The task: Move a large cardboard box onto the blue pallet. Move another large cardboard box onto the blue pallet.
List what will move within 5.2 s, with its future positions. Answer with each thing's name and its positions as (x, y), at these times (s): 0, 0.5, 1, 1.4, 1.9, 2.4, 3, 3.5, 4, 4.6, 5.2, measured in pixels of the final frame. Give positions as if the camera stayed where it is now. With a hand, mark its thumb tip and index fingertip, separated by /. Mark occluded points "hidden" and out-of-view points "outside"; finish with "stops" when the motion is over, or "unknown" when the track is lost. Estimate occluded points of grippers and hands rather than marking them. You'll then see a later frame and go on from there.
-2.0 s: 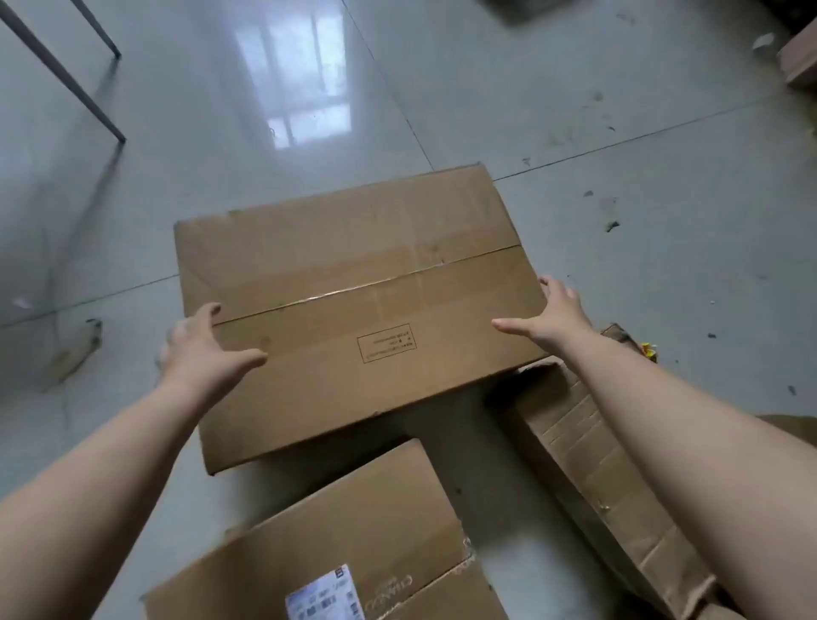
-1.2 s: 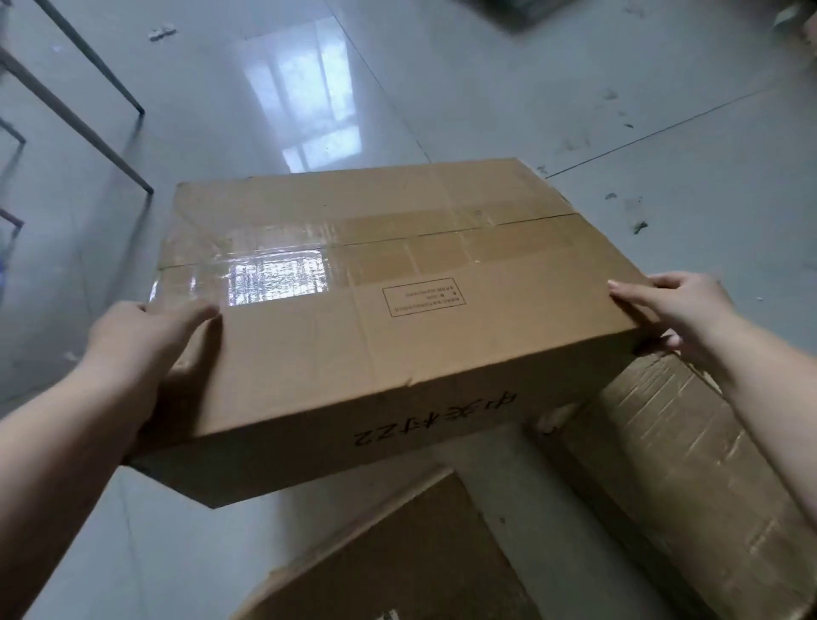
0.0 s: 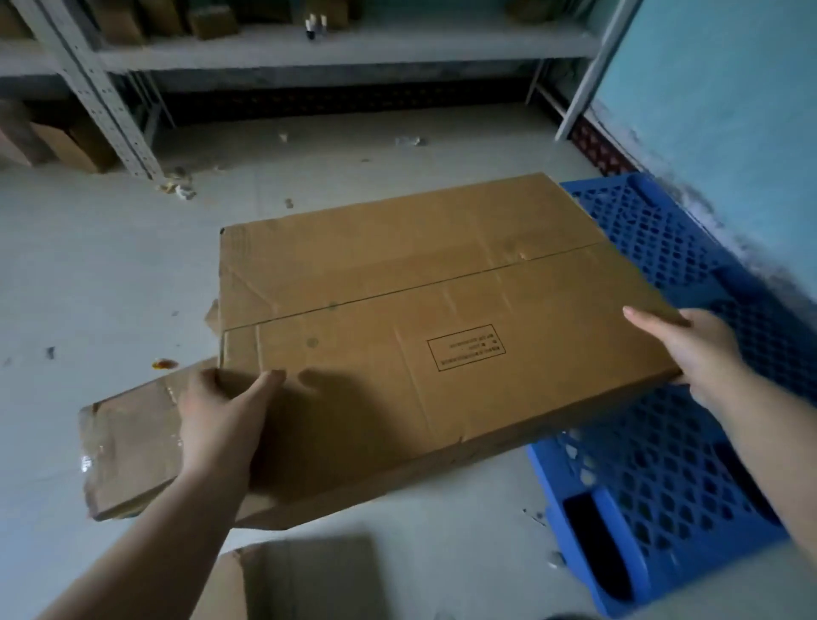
large plain cardboard box with rectangular stamp: (434, 339) (588, 378) (586, 393) (606, 379) (624, 382) (643, 380) (630, 425) stops
large CHANDO cardboard box with shipping label: (227, 588) (227, 588) (227, 588) (227, 588) (227, 588) (227, 588) (227, 588) (227, 588) (227, 588) outside outside
left hand: (277, 363)/(240, 368) (523, 389)/(478, 383) (557, 426)/(512, 403) (594, 440)/(556, 388) (619, 462)/(587, 405) (644, 463)/(617, 407) (539, 435)/(511, 404) (292, 514)/(257, 484) outside outside outside
right hand: (619, 306)/(633, 324) (740, 364)/(762, 372) (683, 425)/(718, 395) (623, 472)/(594, 412) (651, 469)/(614, 418) (685, 466)/(640, 414) (547, 448)/(546, 398) (338, 506)/(330, 438) outside/(202, 576) outside/(149, 576) (180, 579)/(215, 501)

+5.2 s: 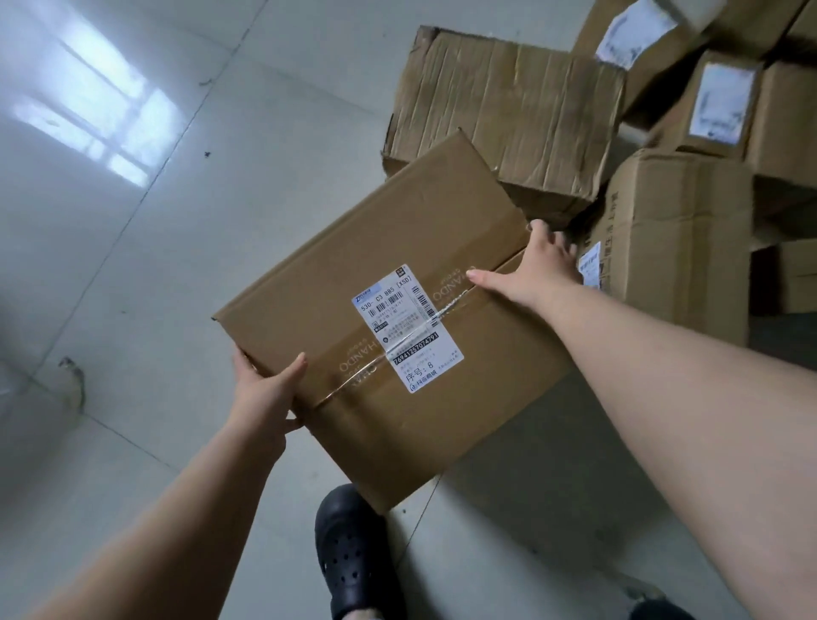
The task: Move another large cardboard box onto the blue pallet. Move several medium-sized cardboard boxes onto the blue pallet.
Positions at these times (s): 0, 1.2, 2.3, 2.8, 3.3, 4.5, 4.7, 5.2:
large CHANDO cardboard box with shipping label: (402, 326) hidden outside outside outside outside stops

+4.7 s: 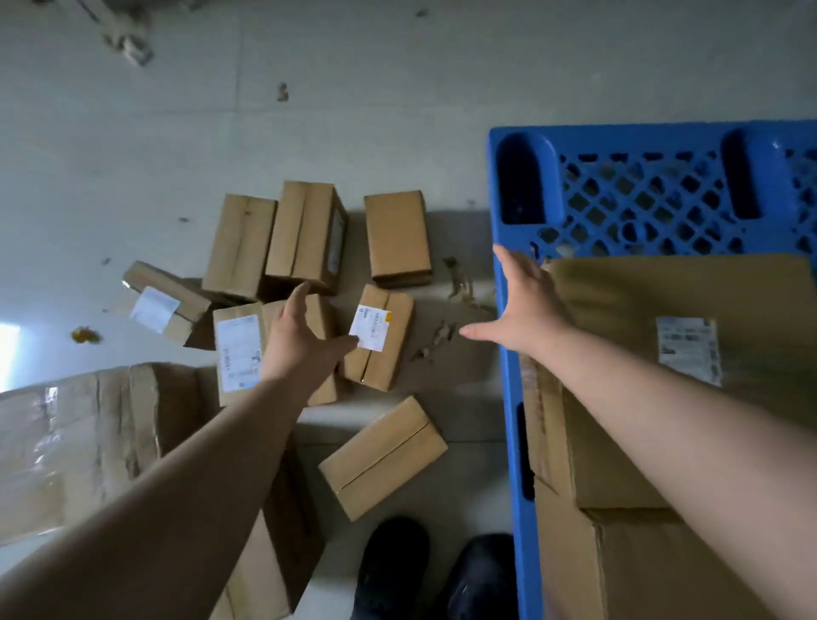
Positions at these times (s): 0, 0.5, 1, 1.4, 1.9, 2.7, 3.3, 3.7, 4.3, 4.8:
wrinkled medium cardboard box: (89, 447) (89, 447) (89, 447) (90, 440) (57, 470) outside (604, 179) outside outside outside
left hand: (352, 333)/(309, 280) (137, 498)/(76, 466) (72, 556)/(29, 565) (117, 498)/(104, 525) (78, 526)/(64, 535) outside (530, 322)/(497, 187) (804, 406)/(740, 283) outside outside
right hand: (460, 328)/(498, 239) (246, 445)/(253, 350) (112, 478)/(112, 396) (119, 413)/(121, 352) (109, 439)/(115, 392) (94, 264)/(158, 195) (714, 312)/(802, 284) outside outside outside

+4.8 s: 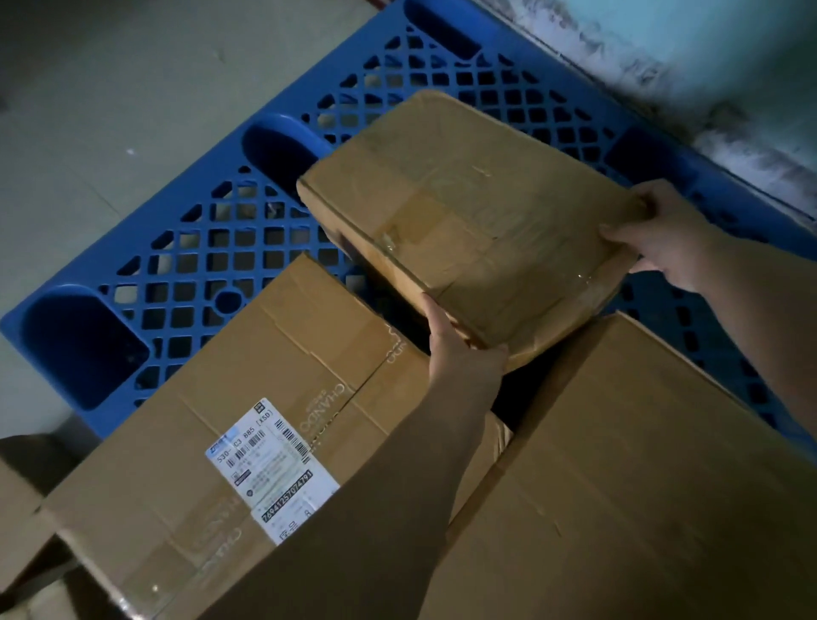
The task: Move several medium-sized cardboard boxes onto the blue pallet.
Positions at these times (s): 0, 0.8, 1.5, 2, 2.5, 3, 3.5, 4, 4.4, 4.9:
large CHANDO cardboard box with shipping label: (274, 460) (274, 460) (274, 460) (274, 460) (333, 459) (383, 351) stops
wrinkled medium cardboard box: (472, 230) (450, 247) (450, 262) (448, 250) stops
left hand: (509, 346)/(419, 289) (337, 228)/(315, 197) (334, 237)/(295, 205) unknown
right hand: (594, 230)/(614, 200) (418, 297)/(452, 211) (414, 327)/(437, 238) (382, 305)/(402, 233) (322, 354)/(356, 269) (183, 600)/(90, 519) outside outside outside outside

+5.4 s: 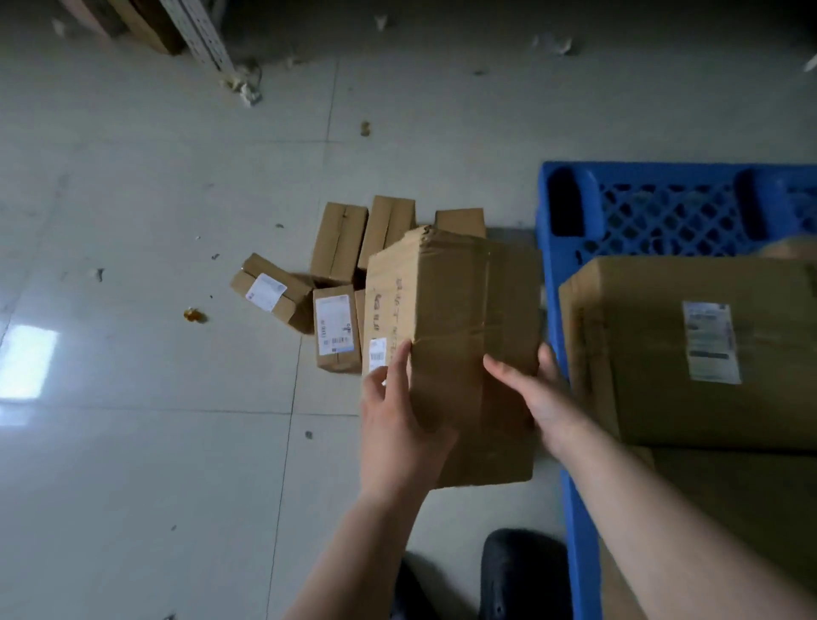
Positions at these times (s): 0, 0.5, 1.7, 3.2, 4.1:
medium YiZAN cardboard box: (453, 358) (702, 335) (799, 284) (803, 323) outside
left hand: (452, 415)/(408, 333) (715, 370)/(736, 282) (736, 312)/(708, 245) (718, 349)/(689, 326) outside
right hand: (489, 360)/(523, 332) (776, 363)/(742, 363) outside outside outside

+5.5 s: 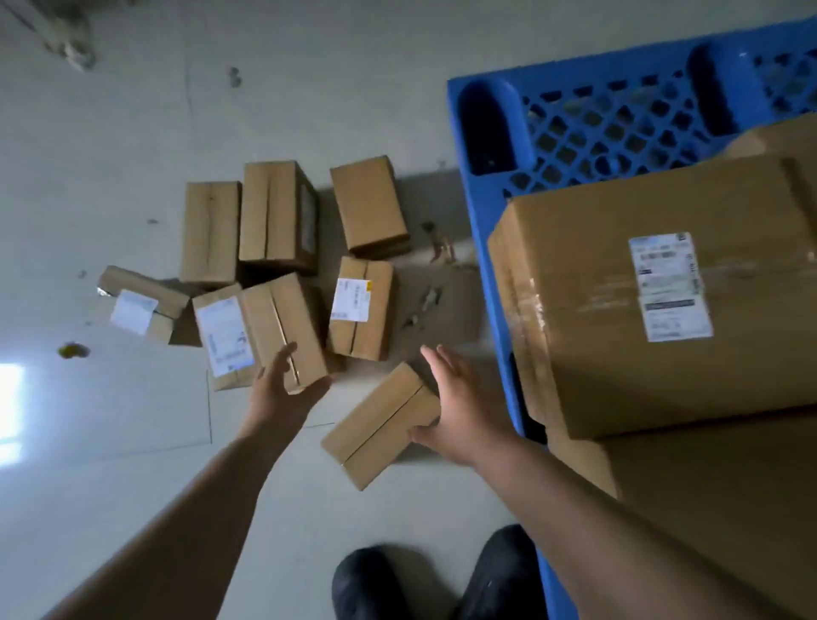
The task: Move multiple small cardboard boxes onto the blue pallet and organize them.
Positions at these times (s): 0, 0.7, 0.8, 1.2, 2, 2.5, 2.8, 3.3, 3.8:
small oblong cardboard box: (380, 424) (388, 432) (389, 432) (381, 378) (614, 206) (654, 202) stops
small cardboard box with white and yellow label: (361, 308) (361, 308) (361, 308) (361, 308) (361, 308) (361, 308) (361, 308) (368, 298) (368, 278)
left hand: (327, 379)/(296, 344) (342, 446)/(337, 440) (344, 447)/(334, 436) (332, 417)/(300, 382) (616, 225)/(579, 175) (442, 255)/(393, 222) (339, 336)/(314, 310) (348, 320)/(330, 297) (343, 319)/(327, 273)
right hand: (402, 426)/(420, 340) (390, 423)/(431, 380) (392, 422)/(436, 381) (410, 357)/(462, 307) (694, 193)/(795, 143) (474, 257)/(518, 169) (347, 346)/(387, 278) (344, 348)/(389, 315) (327, 340)/(389, 295)

